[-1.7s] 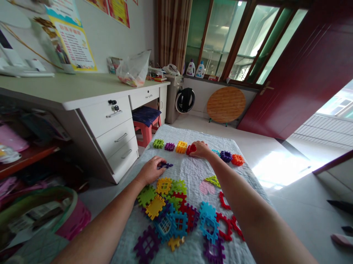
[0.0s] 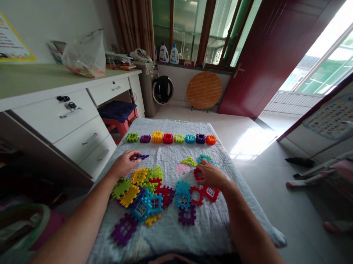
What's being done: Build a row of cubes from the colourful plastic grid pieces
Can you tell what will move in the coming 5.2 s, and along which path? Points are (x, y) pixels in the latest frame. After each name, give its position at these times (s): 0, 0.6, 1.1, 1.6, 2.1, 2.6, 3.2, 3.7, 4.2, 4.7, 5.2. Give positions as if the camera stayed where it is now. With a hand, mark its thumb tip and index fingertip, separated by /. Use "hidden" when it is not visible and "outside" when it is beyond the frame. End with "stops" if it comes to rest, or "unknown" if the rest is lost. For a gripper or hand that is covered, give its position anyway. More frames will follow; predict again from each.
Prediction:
red square frame piece: (199, 175) (188, 170) stops
light blue solid piece: (183, 188) (183, 188) (181, 189) (183, 183) (183, 183) (180, 183) (182, 187) (182, 177) (186, 167) (190, 143) (189, 137)
light blue arch frame piece: (183, 200) (183, 200) (182, 199) (182, 191) (182, 190) (180, 187) (182, 190) (182, 179) (186, 169) (190, 145) (189, 138)
right hand: (199, 182)/(197, 174) (189, 167)/(185, 164) (182, 212)/(180, 191) (183, 181)/(179, 176) (182, 190)/(185, 181) (180, 192)/(183, 180) (178, 200)/(184, 183) (181, 186)/(184, 173) (185, 175)/(188, 165) (190, 151)/(191, 143) (192, 140)/(190, 133)

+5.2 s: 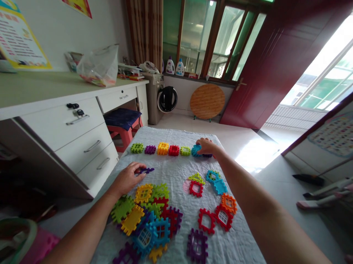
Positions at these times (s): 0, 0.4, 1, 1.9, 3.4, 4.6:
light blue solid piece: (220, 187) (220, 187) (220, 187) (220, 187) (212, 177) (211, 174)
right hand: (199, 153)/(196, 146) (198, 157)/(196, 149) (197, 155)/(197, 143) (217, 179)/(214, 168) (212, 187)/(214, 178) (212, 182)/(213, 173)

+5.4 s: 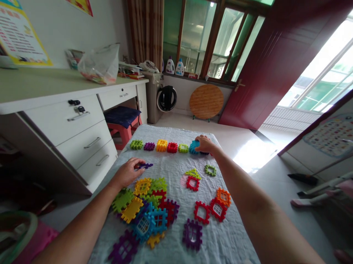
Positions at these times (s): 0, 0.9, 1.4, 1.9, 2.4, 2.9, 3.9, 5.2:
red square frame piece: (192, 183) (192, 183) (192, 183) (192, 183) (191, 182) (192, 175) stops
red window piece: (217, 210) (217, 210) (217, 210) (217, 210) (217, 210) (217, 210) (216, 205) (208, 194)
right hand: (196, 150)/(195, 141) (196, 150)/(193, 142) (212, 166)/(209, 159) (207, 172)/(206, 164) (193, 189)/(194, 185) (206, 195)/(204, 186) (214, 212)/(210, 192) (208, 204)/(206, 192)

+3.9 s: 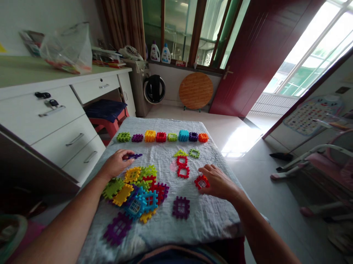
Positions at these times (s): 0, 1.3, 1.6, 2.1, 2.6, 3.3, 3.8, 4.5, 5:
red arch frame piece: (183, 172) (183, 172) (183, 172) (183, 173) (183, 173) (170, 142) (160, 135) hidden hidden
red window piece: (202, 183) (196, 175) (184, 171) (184, 172) (184, 172) (171, 140) (161, 134) stops
right hand: (201, 189)/(197, 173) (195, 183)/(193, 174) (183, 182)/(182, 166) (182, 180)/(182, 169) (183, 179)/(179, 168) (170, 148)/(169, 139) (162, 138)/(160, 128) (162, 141)/(159, 128) (162, 142)/(158, 129)

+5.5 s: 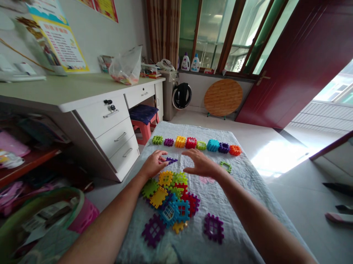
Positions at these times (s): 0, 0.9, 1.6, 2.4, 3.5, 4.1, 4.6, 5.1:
light blue window piece: (169, 213) (181, 198) (208, 170) (212, 174) (214, 173) (204, 193) (203, 188) (202, 186)
light blue cross grid piece: (182, 210) (182, 210) (182, 210) (182, 210) (182, 210) (202, 195) (201, 190) (200, 188)
yellow window piece: (166, 178) (175, 173) (195, 163) (203, 160) stops
yellow solid piece: (158, 197) (171, 185) (190, 169) (191, 162) stops
green grid piece: (180, 179) (187, 174) (207, 177) (220, 185) stops
dark red grid piece: (191, 202) hidden (213, 198) (216, 200) stops
purple cross grid piece: (154, 230) (166, 219) (175, 209) stops
left hand: (168, 162)/(168, 155) (171, 212)/(178, 173) (193, 177)/(192, 168) (187, 174)/(189, 170) (186, 174)/(187, 171) (184, 173)/(187, 171) (184, 173)/(187, 171) (192, 179)/(193, 174)
right hand: (184, 171)/(180, 152) (185, 210)/(175, 184) (214, 178)/(213, 177) (220, 174)/(217, 165) (212, 178)/(213, 164) (203, 203)/(197, 176) (204, 198)/(198, 174) (201, 195)/(199, 170)

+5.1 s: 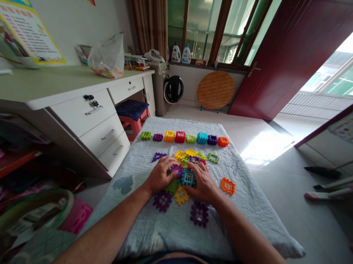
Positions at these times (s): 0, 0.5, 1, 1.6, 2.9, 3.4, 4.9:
light blue window piece: (188, 177) (190, 176) (189, 176) (187, 176) (204, 133) stops
light blue cross grid piece: (188, 180) (190, 178) (188, 178) (187, 179) (202, 135) (202, 135) hidden
green grid piece: (193, 175) (193, 175) (193, 175) (193, 175) (193, 175) (193, 175) (189, 181)
left hand: (178, 172)/(180, 167) (184, 185)/(186, 168) (184, 185)/(185, 169) (183, 185)/(185, 169) (175, 169)/(176, 157) (173, 168)/(174, 157) (179, 178)/(179, 167)
right hand: (187, 186)/(186, 163) (189, 183)/(188, 161) (186, 184)/(187, 163) (185, 186)/(185, 164) (203, 138)/(203, 130) (205, 138)/(203, 130) (182, 185)/(181, 168)

